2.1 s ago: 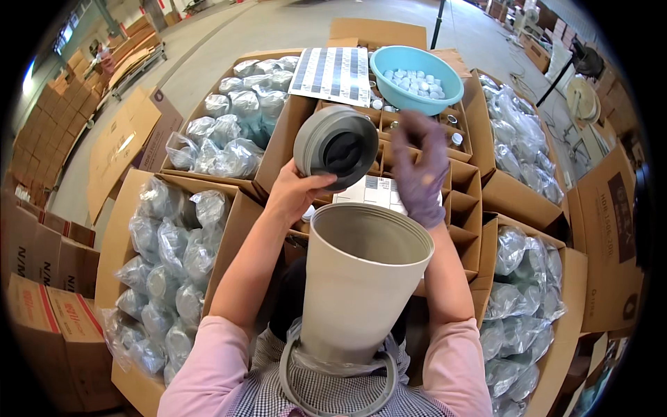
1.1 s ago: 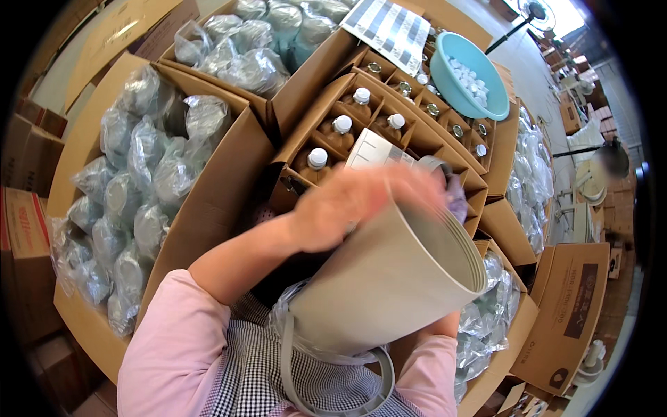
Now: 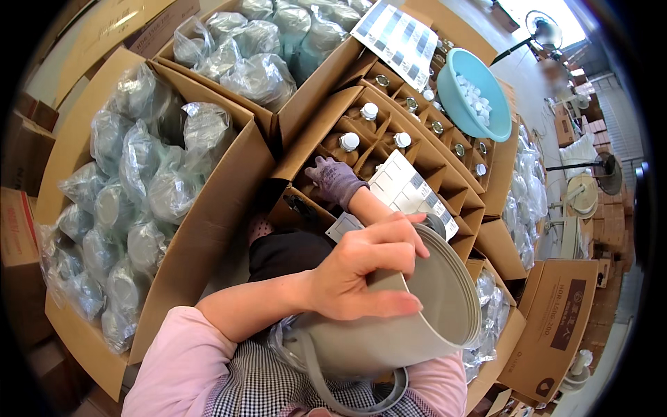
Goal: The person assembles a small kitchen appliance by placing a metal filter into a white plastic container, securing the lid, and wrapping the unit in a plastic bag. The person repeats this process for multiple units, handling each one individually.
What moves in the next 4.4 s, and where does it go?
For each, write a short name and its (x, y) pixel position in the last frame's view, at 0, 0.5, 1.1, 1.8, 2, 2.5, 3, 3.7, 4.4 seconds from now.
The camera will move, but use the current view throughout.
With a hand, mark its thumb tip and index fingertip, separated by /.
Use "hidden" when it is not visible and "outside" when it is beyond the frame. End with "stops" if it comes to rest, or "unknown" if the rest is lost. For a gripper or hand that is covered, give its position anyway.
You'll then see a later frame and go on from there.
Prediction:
beige plastic thermos body: (386, 318) (405, 320) (426, 340) (399, 309) stops
gray threaded round lid: (431, 224) hidden hidden hidden hidden hidden (445, 198) (421, 217) (585, 196)
silver glass flask liner: (317, 182) (439, 161) (488, 272) (475, 291) (463, 277) (469, 286) (474, 289) (443, 333) (476, 293)
left hand: (404, 318)/(409, 283) (367, 97)/(409, 116) (426, 190)/(444, 195) (436, 197)/(421, 211) (424, 224)/(408, 218) (413, 231)/(403, 220) (419, 205)/(414, 202) (392, 241)/(377, 225) (519, 201)/(524, 135)
right hand: (316, 193)/(310, 174) (439, 222)/(470, 174) (462, 276)/(481, 209) (454, 294)/(447, 250) (440, 284)/(445, 245) (443, 294)/(438, 250) (443, 291)/(447, 253) (421, 294)/(400, 282) (520, 197)/(578, 147)

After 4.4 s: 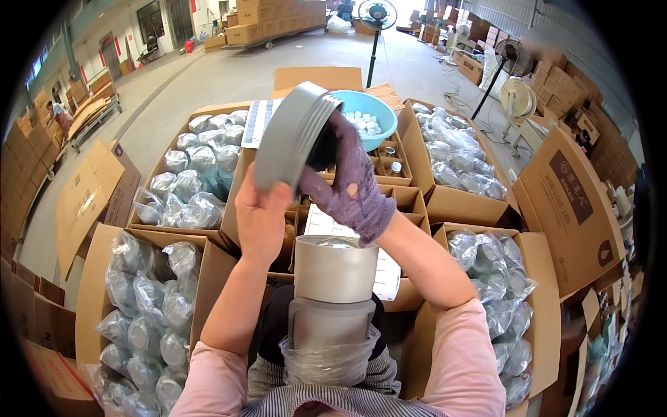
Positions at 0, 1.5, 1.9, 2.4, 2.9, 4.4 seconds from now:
beige plastic thermos body: (333, 297) (333, 305) (325, 313) (322, 317) (325, 309) (329, 309)
gray threaded round lid: (297, 141) (347, 245) (329, 249) (323, 251) (326, 246) (338, 244)
left hand: (291, 180)/(281, 148) (339, 253)/(343, 234) (293, 252)/(319, 243) (275, 236)/(310, 245) (297, 237)/(315, 236) (290, 232)/(309, 241)
right hand: (295, 177)/(323, 110) (354, 226)/(333, 223) (356, 235)/(346, 226) (359, 243)/(347, 225) (350, 230)/(332, 220) (397, 217)/(346, 226)

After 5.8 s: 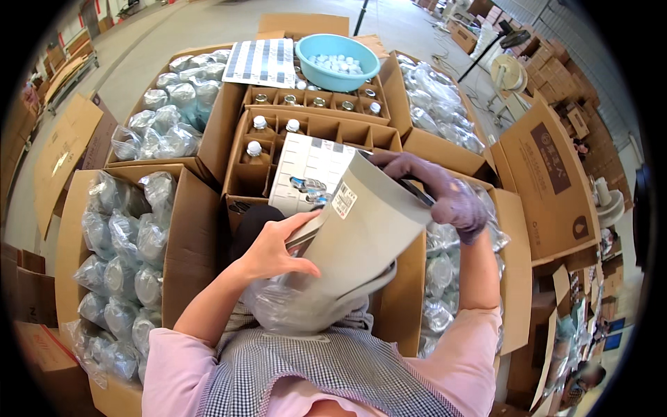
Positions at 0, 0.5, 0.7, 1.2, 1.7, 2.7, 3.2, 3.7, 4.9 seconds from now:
beige plastic thermos body: (349, 245) (342, 249) (328, 268) (337, 246) (318, 228) (372, 200) (145, 198) (124, 188) (125, 206)
gray threaded round lid: (394, 186) (379, 196) (357, 229) (370, 196) (336, 165) hidden hidden hidden hidden
clear plastic bag: (281, 308) (281, 308) (281, 308) (281, 308) (286, 285) (384, 164) (158, 190) (119, 184) (125, 202)
left hand: (321, 269)/(318, 218) (321, 277)/(309, 226) (275, 284)/(300, 230) (309, 267)/(301, 235) (261, 249)/(250, 253) (290, 306)/(308, 300) (109, 265)/(108, 256) (119, 211)/(113, 211) (146, 210)/(148, 213)
right hand: (411, 212)/(384, 173) (376, 202)/(375, 180) (392, 233)/(369, 221) (374, 199)/(374, 189) (362, 151)/(341, 143) (457, 172)/(476, 148) (197, 157)/(191, 144) (149, 190)/(150, 169) (149, 209)/(135, 194)

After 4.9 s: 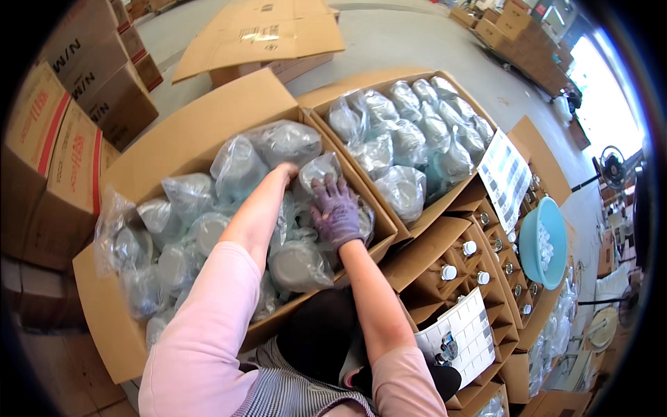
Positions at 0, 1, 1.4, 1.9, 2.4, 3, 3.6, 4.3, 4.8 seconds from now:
beige plastic thermos body: (281, 146) (324, 187) stops
clear plastic bag: (283, 142) (327, 183) stops
beige plastic thermos body: hidden (430, 378) (429, 400) (438, 408) (436, 411) (434, 414) (448, 403) (438, 402) outside
clear plastic bag: hidden (445, 362) (402, 415) (371, 411) outside stops
black and silver oval brand sticker: hidden outside outside outside outside outside (449, 369) (434, 315) hidden
left hand: (299, 178)/(297, 180) (372, 381)/(392, 370) (389, 410)/(415, 379) (316, 407)/(328, 405) (444, 409)/(457, 406) (445, 408)/(455, 408) outside (437, 301)/(439, 281) outside/(441, 396)
right hand: (314, 208)/(316, 180) (506, 366)/(514, 329) outside/(457, 391) (508, 392)/(520, 379) (493, 388)/(500, 376) (494, 392)/(498, 382) (500, 397)/(500, 389) (504, 393)/(499, 384) outside

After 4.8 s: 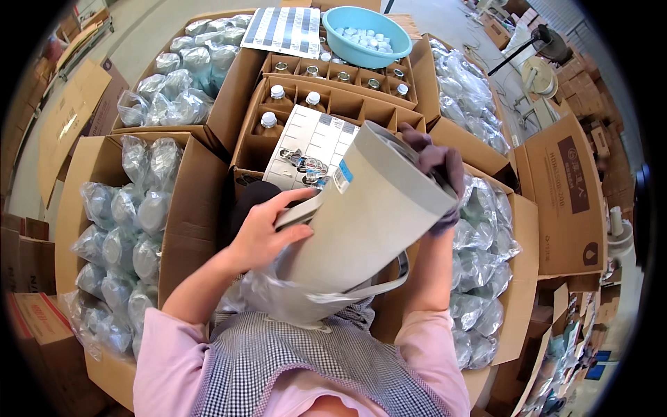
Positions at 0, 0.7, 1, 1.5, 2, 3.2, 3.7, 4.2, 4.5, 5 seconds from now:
beige plastic thermos body: (360, 224) (329, 209) (326, 217) (327, 208) (329, 211) (343, 216) (333, 212) stops
blue and white barcode sticker: (343, 176) (343, 176) (336, 184) (369, 239) (278, 148) hidden hidden hidden hidden hidden
white label backing sheet: (311, 151) (311, 151) (311, 151) (311, 151) (311, 151) (311, 151) (311, 151) (327, 140) (327, 141) (327, 150)
left hand: (309, 231)/(310, 193) (320, 248)/(306, 210) (325, 189)/(314, 182) (358, 247)/(360, 241) (276, 146)/(271, 146) (359, 243)/(340, 146) (306, 101)/(317, 114) (316, 129)/(317, 123) stops
right hand: (462, 157)/(421, 153) (389, 117)/(359, 136) (387, 120)/(358, 138) (388, 125)/(364, 138) (405, 128)/(378, 143) (396, 155)/(394, 145) (392, 115)/(384, 111) (332, 139)/(334, 125) (331, 140)/(333, 126) (333, 151)/(337, 131)

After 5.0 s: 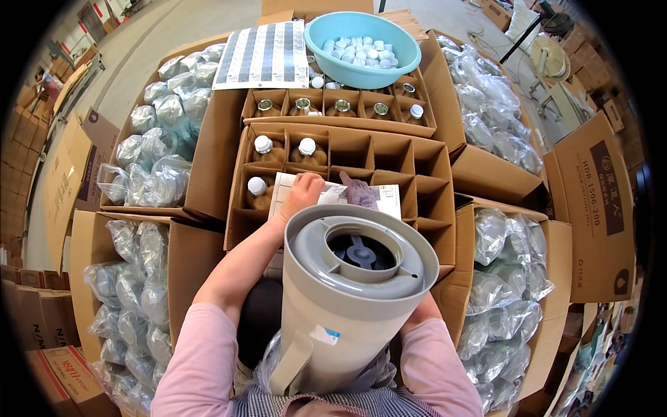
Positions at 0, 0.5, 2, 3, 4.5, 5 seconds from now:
gray and white barcode sticker: (327, 191) (235, 263) (338, 304) (346, 298) hidden hidden
white label backing sheet: (333, 198) (277, 251) stops
left hand: (319, 190)/(320, 183) (226, 254)/(212, 246) (325, 298)/(310, 296) (319, 297)/(303, 250) (364, 318)/(306, 276) (325, 296)/(324, 260)
right hand: (340, 199)/(343, 173) (362, 281)/(353, 241) (363, 317)/(358, 250) (369, 320)/(358, 257) (357, 297)/(342, 268) (321, 394)/(313, 364)

